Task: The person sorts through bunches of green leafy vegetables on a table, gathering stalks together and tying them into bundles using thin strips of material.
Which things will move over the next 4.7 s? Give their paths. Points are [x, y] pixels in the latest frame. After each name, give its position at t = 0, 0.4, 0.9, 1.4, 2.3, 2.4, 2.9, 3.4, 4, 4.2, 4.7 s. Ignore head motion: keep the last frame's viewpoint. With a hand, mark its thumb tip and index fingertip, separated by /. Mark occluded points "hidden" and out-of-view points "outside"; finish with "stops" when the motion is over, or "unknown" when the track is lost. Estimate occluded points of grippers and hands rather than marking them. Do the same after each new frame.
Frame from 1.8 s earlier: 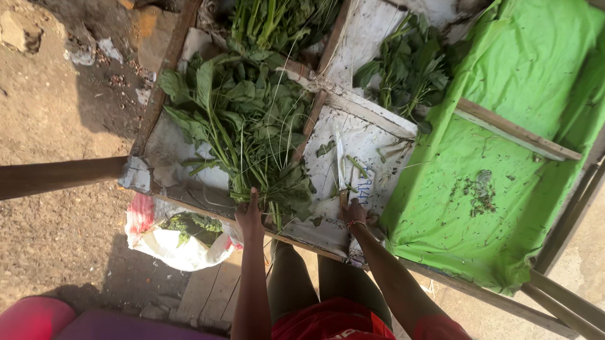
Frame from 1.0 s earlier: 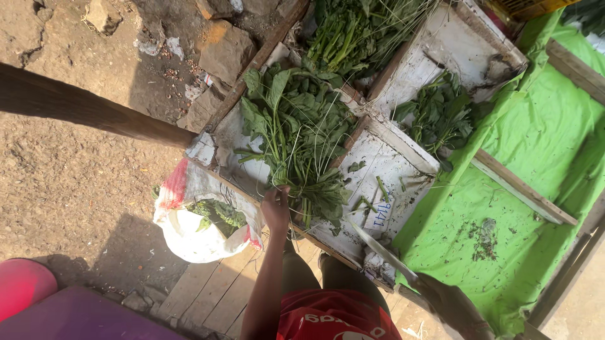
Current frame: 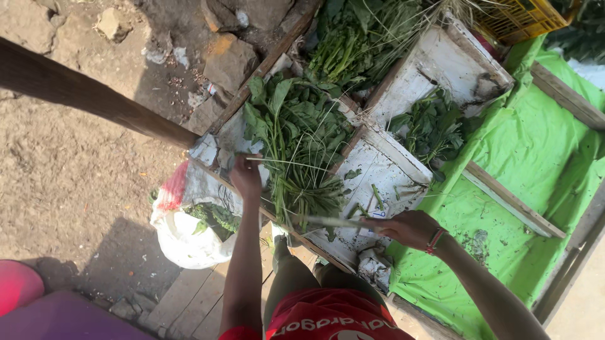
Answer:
kitchen knife: [345, 223] [398, 192] [375, 202] stops
small bundle of leafy greens: [316, 197] [326, 196] [333, 169] [342, 179] [446, 137] stops
bunch of thin pale tying strips: [313, 148] [313, 148] [313, 148] [313, 148] [313, 148] [313, 148] [313, 148] [313, 148] [301, 138] [305, 155] [415, 120]
left hand: [257, 154]/[254, 156] [302, 180]/[303, 180] [311, 188]/[301, 190] [351, 211]/[348, 221] [389, 244]/[389, 251] [391, 256]/[391, 256] [328, 230]/[314, 218] [275, 191]/[249, 190] [311, 203]/[307, 193] [305, 200]/[302, 186] [295, 186]/[287, 177]
right hand: [381, 233]/[364, 220] [399, 221]/[400, 218] [364, 224]/[369, 217] [364, 214]/[351, 222] [390, 219]/[380, 219] [391, 227]/[384, 219] [393, 207]/[388, 209] [310, 168]/[330, 171] [286, 170]/[305, 164] [298, 171]/[305, 175] [419, 155]/[411, 149]

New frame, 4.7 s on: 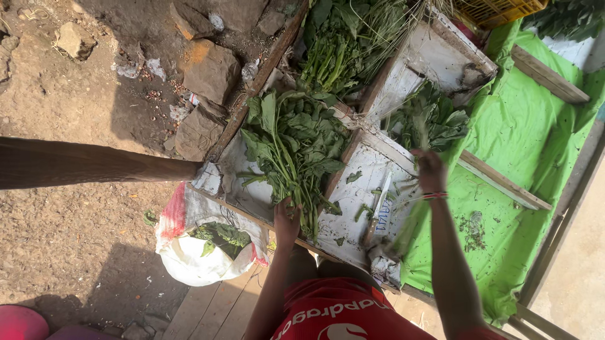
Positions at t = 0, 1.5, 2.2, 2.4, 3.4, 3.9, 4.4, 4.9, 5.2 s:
bunch of thin pale tying strips: [421, 132] [441, 157] stops
thick stalk of large green leaves: [272, 142] [306, 174] [313, 174] [314, 178] [303, 142] [336, 181] [356, 184] [346, 195] [356, 190]
thick green stem piece: hidden [285, 280] [293, 295] [297, 300] [310, 282] [279, 273] [269, 296] [272, 303] [284, 300]
left hand: [300, 207]/[290, 198] [284, 244]/[301, 241] [292, 257]/[310, 254] [298, 263]/[316, 257] [302, 233]/[312, 243] [282, 232]/[290, 241] [288, 278]/[281, 281] [289, 284]/[282, 291] [300, 270]/[299, 280]
right hand: [424, 161]/[415, 156] [313, 230]/[313, 219] [315, 230]/[318, 214] [317, 230]/[317, 216] [313, 208]/[309, 219] [333, 240]/[345, 232] [332, 219]/[315, 207] [322, 218]/[316, 204] [326, 214]/[324, 201]

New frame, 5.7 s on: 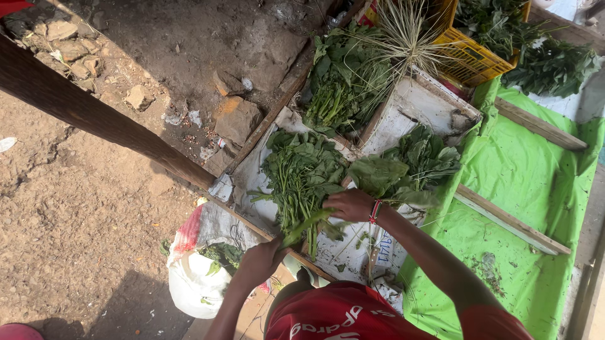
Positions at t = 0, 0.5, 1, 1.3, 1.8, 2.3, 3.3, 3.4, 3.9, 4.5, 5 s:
thick stalk of large green leaves: [372, 189] [378, 196] [393, 229] [433, 241] [369, 182] [305, 206] [336, 230] [321, 238] [327, 246] [351, 261] [357, 256]
thick green stem piece: [278, 247] [271, 219] [274, 204] [258, 201] [263, 207] stops
single thin pale tying strip: hidden hidden hidden hidden hidden hidden hidden hidden [382, 233] [389, 220] [337, 199]
left hand: [288, 250]/[283, 239] [280, 226]/[279, 223] [294, 212]/[288, 204] [255, 209]/[251, 205] [294, 198]/[300, 203] [315, 219]/[320, 226] [352, 288]/[359, 256] [349, 280]/[361, 258] [336, 252]/[338, 238] [363, 242]/[362, 229] [354, 220]/[350, 225]
right hand: [329, 216]/[326, 207] [333, 218]/[330, 211] [335, 234]/[342, 225] [381, 243]/[384, 232] [377, 174]/[378, 173] [326, 268]/[318, 245] [346, 266]/[346, 266] [340, 279]/[341, 282] [379, 232]/[383, 224] [405, 200]/[393, 199] [376, 234]/[368, 224]

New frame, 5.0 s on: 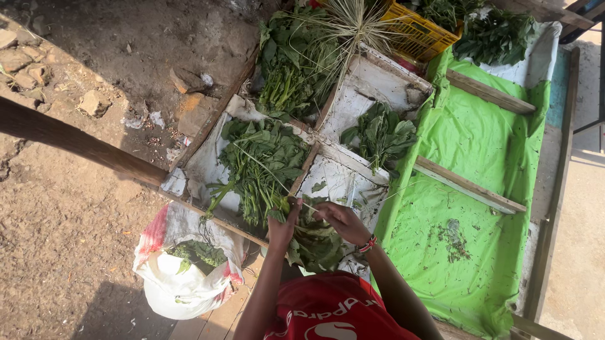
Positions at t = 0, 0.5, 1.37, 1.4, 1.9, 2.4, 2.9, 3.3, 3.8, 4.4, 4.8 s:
thick stalk of large green leaves: [307, 238] [284, 229] [266, 230] [275, 233] [293, 237] [296, 245] [295, 245] [300, 243] [292, 238] [285, 244] [272, 240]
single thin pale tying strip: [282, 184] [268, 199] [253, 203] [259, 204] [316, 201] [305, 213] [310, 206] [305, 213] [298, 194] [308, 215] [309, 233]
left hand: [301, 202]/[299, 209] [271, 200]/[271, 202] [247, 200]/[249, 204] [254, 202]/[255, 207] [289, 203]/[283, 186] [310, 220]/[299, 191] [303, 210]/[301, 203] [309, 218]/[304, 198] [299, 213]/[296, 209] [298, 218]/[287, 205] [294, 217]/[285, 210]
right hand: [322, 214]/[316, 205] [329, 216]/[323, 213] [332, 198]/[329, 178] [326, 202]/[322, 183] [339, 194]/[331, 198] [299, 212]/[297, 208] [336, 188]/[321, 183] [306, 210]/[304, 207] [313, 205]/[311, 209] [313, 226]/[314, 229] [312, 252]/[317, 250]

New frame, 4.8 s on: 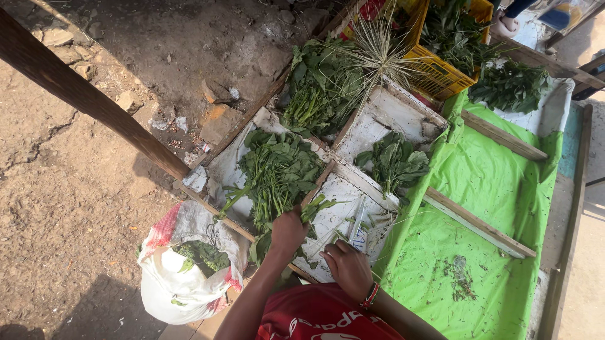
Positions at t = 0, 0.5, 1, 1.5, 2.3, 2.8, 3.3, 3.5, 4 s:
thick stalk of large green leaves: [284, 242] [303, 254] [315, 248] [323, 244] [311, 237] [308, 239] [302, 221] [292, 236] [275, 282]
single thin pale tying strip: [321, 237] [331, 244] [320, 224] [323, 213] [300, 210] [297, 217] [291, 210] [282, 209] [289, 253]
left hand: [307, 222]/[299, 214] [331, 251]/[328, 242] [325, 223]/[320, 221] [323, 214]/[319, 211] [293, 202]/[291, 192] [275, 193]/[279, 204] [260, 192]/[266, 200] [273, 205]/[283, 208] [290, 246]/[289, 250]
right hand: [323, 254]/[328, 253] [334, 234]/[333, 233] [329, 223]/[327, 219] [322, 216]/[324, 209] [316, 230]/[320, 220] [300, 235]/[313, 229] [298, 214]/[306, 212] [295, 215]/[292, 211] [288, 251]/[290, 258]

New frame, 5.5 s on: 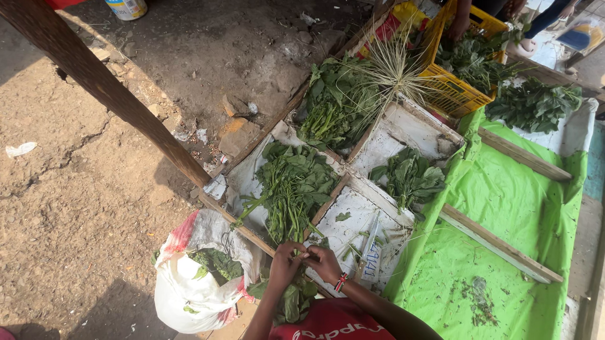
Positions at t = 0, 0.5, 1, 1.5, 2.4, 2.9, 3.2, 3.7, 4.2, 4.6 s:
thick stalk of large green leaves: [292, 290] [294, 289] [297, 288] [297, 287] [289, 295] [299, 281] [299, 278] [302, 276] [306, 274] [307, 275]
single thin pale tying strip: [302, 255] [305, 252] [306, 257] [304, 260] [298, 270] [302, 262] [299, 251] [307, 244] [316, 233] [315, 241]
left hand: [305, 256]/[301, 250] [304, 262]/[297, 251] [301, 265]/[301, 260] [301, 264]/[301, 260] [295, 258]/[293, 264] [300, 237]/[299, 245] [297, 225]/[290, 236] [289, 234]/[292, 246] [305, 242]/[310, 237] [304, 249]/[303, 245]
right hand: [303, 260]/[305, 259] [304, 254]/[308, 251] [311, 269]/[310, 264] [307, 266]/[308, 260] [306, 280]/[303, 278] [307, 272]/[304, 271] [309, 263]/[303, 262] [311, 250]/[314, 245] stops

